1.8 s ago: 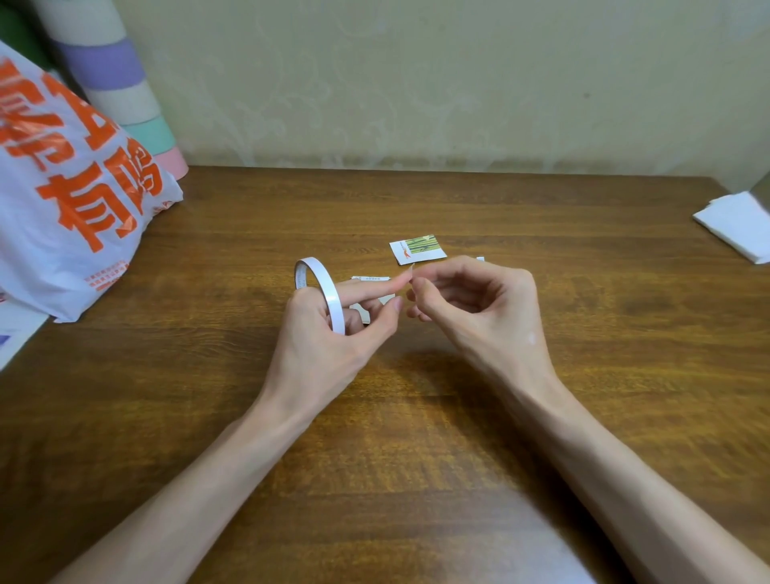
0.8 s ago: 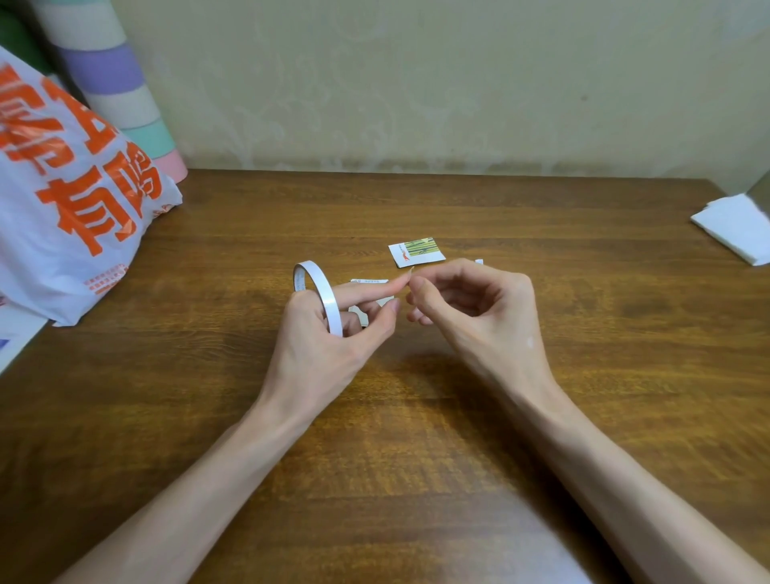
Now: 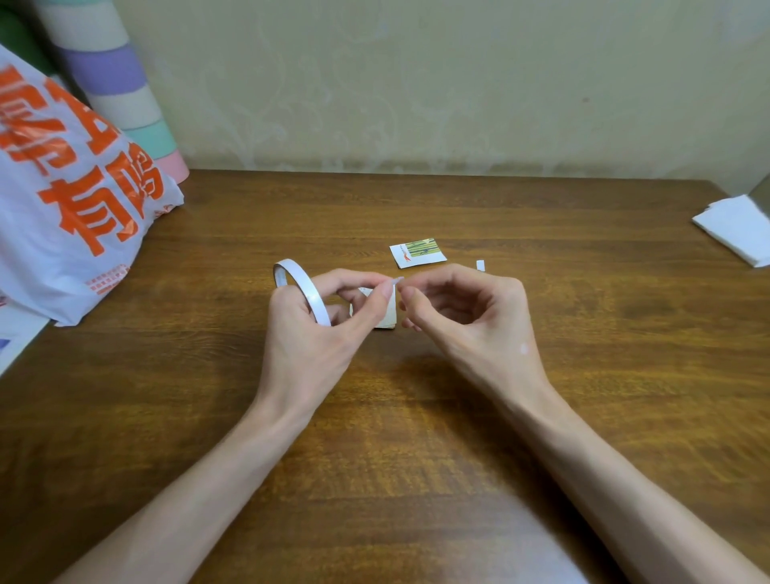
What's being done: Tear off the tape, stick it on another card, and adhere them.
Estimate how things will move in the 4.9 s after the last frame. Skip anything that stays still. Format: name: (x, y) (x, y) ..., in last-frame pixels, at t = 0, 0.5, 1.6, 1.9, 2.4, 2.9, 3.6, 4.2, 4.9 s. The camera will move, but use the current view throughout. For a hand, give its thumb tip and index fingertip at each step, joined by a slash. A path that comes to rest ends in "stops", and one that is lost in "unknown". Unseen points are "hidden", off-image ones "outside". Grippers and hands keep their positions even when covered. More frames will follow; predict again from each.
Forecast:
white tape roll: (302, 289) (304, 292) (322, 297) stops
left hand: (391, 286)/(396, 285) (377, 289)/(383, 295) (383, 307)/(402, 290) (381, 306)/(401, 291) (384, 305)/(404, 290) (393, 305)/(408, 291) (394, 307)/(411, 276) (390, 304)/(407, 272) (384, 304)/(404, 283)
right hand: (407, 295)/(403, 296) (401, 303)/(398, 304) (412, 297)/(412, 296) (408, 295)/(408, 294) (410, 297)/(406, 293) (413, 294)/(410, 296) (418, 285)/(413, 288) (416, 289)/(418, 290) (413, 291)/(412, 290)

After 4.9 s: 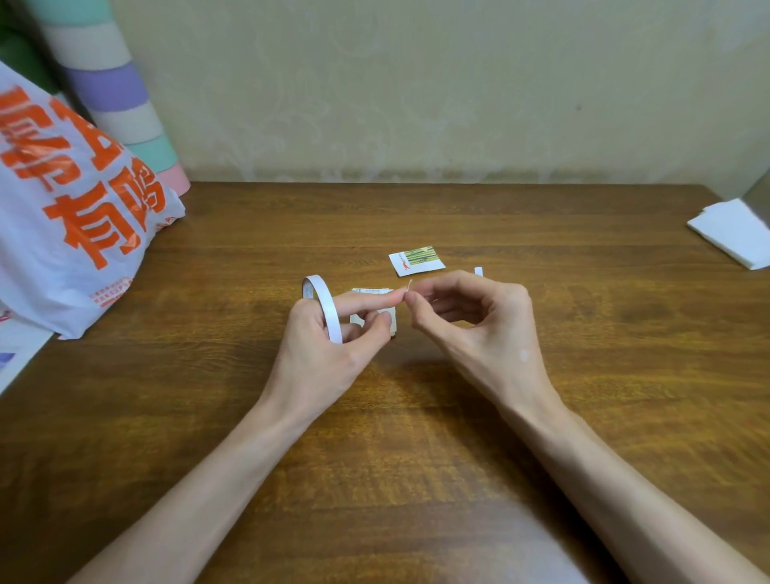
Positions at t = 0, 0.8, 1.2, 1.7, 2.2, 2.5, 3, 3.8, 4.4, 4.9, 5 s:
white tape roll: (324, 306) (321, 304) (321, 305) (321, 305) (321, 303) (325, 306) (316, 304) (336, 306) (327, 303) (304, 293) (297, 291)
small piece of adhesive tape: (409, 285) (407, 288) (408, 287) (410, 285) (416, 279) (419, 286) (402, 285) (409, 285) (402, 283) (377, 270) (369, 267)
white tape backing scrap: hidden hidden hidden hidden hidden hidden (415, 293) (469, 289) (501, 287) stops
left hand: (384, 313)/(403, 291) (379, 312)/(399, 298) (384, 312)/(406, 294) (384, 316)/(407, 291) (380, 313)/(410, 277) (387, 315)/(414, 281) (378, 304)/(396, 287) (392, 307)/(408, 289) (384, 304)/(400, 287) (364, 291)/(376, 271) (357, 288)/(369, 266)
right hand: (413, 300)/(411, 299) (412, 300)/(411, 301) (415, 301)/(409, 300) (415, 297)/(412, 301) (420, 292)/(419, 295) (421, 301)/(423, 306) (424, 307)/(431, 309) (492, 284)/(488, 283) (507, 273)/(502, 268) (397, 313)/(402, 286) (376, 336)/(381, 304)

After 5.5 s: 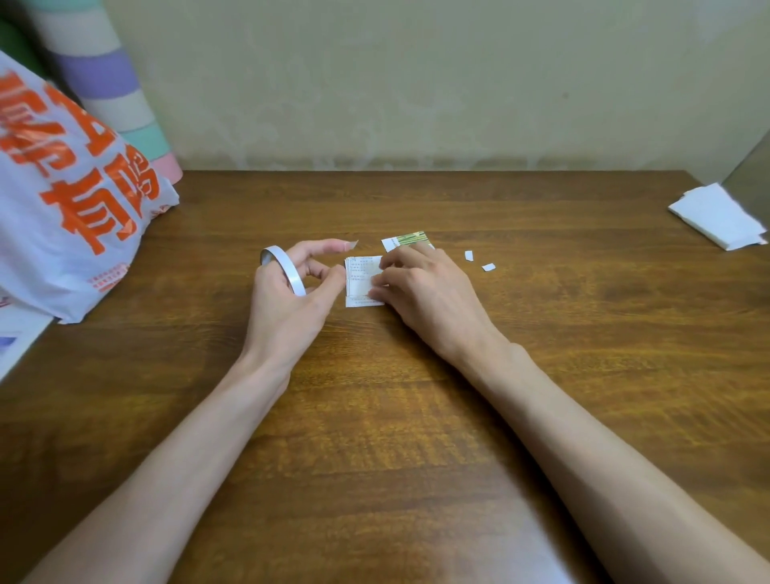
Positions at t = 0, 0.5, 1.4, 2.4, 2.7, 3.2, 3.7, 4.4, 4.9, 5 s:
white tape roll: (284, 269) (283, 268) (301, 274) (309, 277) (311, 277) (301, 273) (309, 286) (315, 289) (321, 295) (321, 295)
small piece of adhesive tape: (353, 244) (351, 244) (377, 251) (388, 274) (390, 276) (403, 261) (403, 304) (401, 320) stops
paper card with green picture: (366, 279) (369, 267) (416, 327) (404, 328) stops
left hand: (342, 267)/(350, 244) (341, 264)/(348, 241) (368, 281)/(374, 252) (362, 283)/(385, 281) (363, 283)/(386, 279) (357, 281)/(353, 239) (380, 321)/(384, 276) (396, 339)/(393, 280) (395, 341)/(401, 322) (395, 340)/(403, 320)
right hand: (378, 288)/(385, 289) (404, 263)/(402, 276) (422, 310)/(433, 312) (402, 294)/(391, 277) (406, 277)/(401, 281) (416, 260)/(412, 276) (418, 275)/(413, 309) (413, 298)/(410, 327) stops

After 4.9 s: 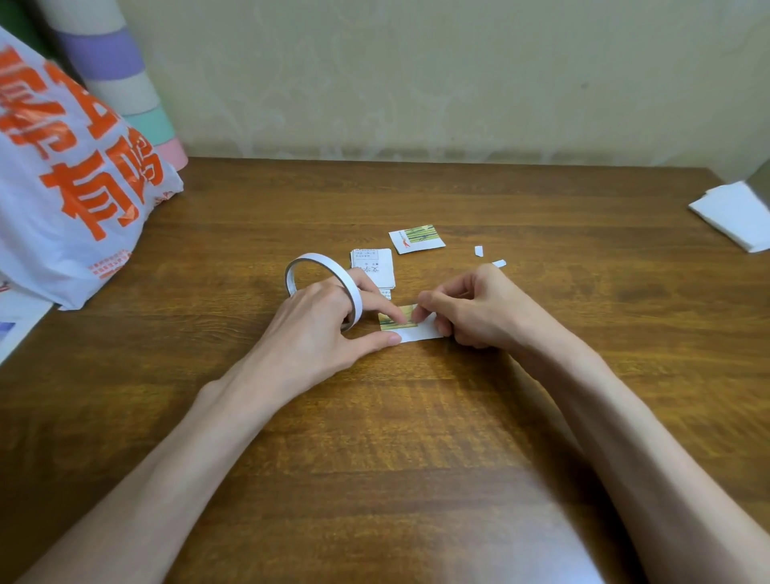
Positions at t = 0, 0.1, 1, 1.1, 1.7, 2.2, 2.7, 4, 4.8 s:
white tape roll: (325, 288) (325, 288) (325, 289) (325, 290) (314, 282) (304, 293) (285, 273) (308, 273) (299, 275)
white paper card with printed text: (374, 267) (374, 267) (374, 267) (374, 267) (374, 267) (374, 267) (371, 267) (406, 308) (410, 325)
left hand: (400, 337)/(407, 318) (400, 337)/(409, 316) (400, 334)/(408, 318) (399, 333)/(408, 316) (402, 336)/(382, 292) (397, 336)/(392, 316) (360, 285)/(362, 285) (368, 277)/(378, 282) (371, 303)/(376, 291)
right hand: (420, 295)/(415, 321) (421, 295)/(416, 322) (417, 298)/(430, 307) (406, 309)/(424, 313) (406, 301)/(426, 303) (406, 285)/(410, 280) (372, 274)/(376, 263) (421, 289)/(426, 298) (417, 301)/(420, 306)

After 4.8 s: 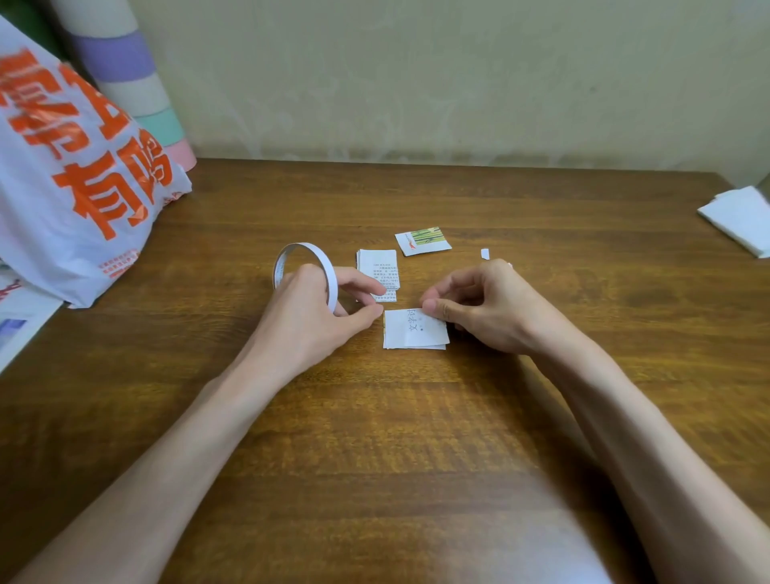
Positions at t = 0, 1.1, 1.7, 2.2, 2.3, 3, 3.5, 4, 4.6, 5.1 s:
white tape roll: (306, 276) (319, 285) (321, 286) (321, 287) (319, 288) (320, 289) (320, 289) (319, 287) (316, 277) (321, 282)
white paper card with printed text: (416, 328) (416, 330) (412, 328) (416, 332) (416, 332) (407, 328) (407, 328) (404, 326) (401, 284) (401, 292)
left hand: (377, 305)/(383, 293) (404, 330)/(397, 321) (407, 333)/(391, 316) (405, 333)/(391, 315) (405, 334)/(391, 314) (408, 336)/(396, 302) (404, 335)/(391, 299) (407, 336)/(389, 300) (389, 285)/(393, 293) (393, 287)/(402, 276)
right hand: (424, 303)/(427, 309) (422, 308)/(424, 314) (396, 314)/(424, 310) (435, 324)/(426, 300) (427, 327)/(425, 305) (411, 334)/(409, 296) (406, 319)/(409, 295) (413, 340)/(410, 308) (406, 292)/(410, 269) (410, 287)/(409, 297)

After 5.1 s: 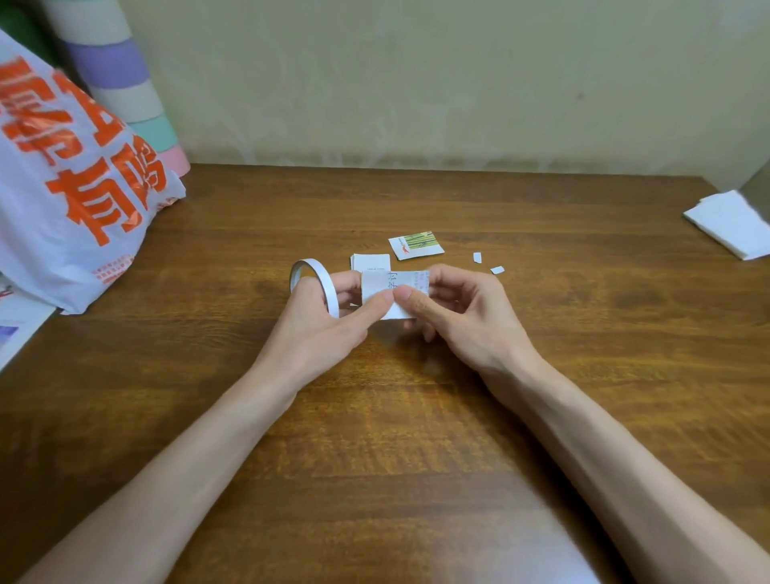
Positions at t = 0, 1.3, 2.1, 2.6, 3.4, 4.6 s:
left hand: (387, 291)/(395, 280) (384, 287)/(391, 282) (384, 288)/(391, 283) (385, 284)/(390, 282) (382, 281)/(388, 289) (380, 275)/(382, 288)

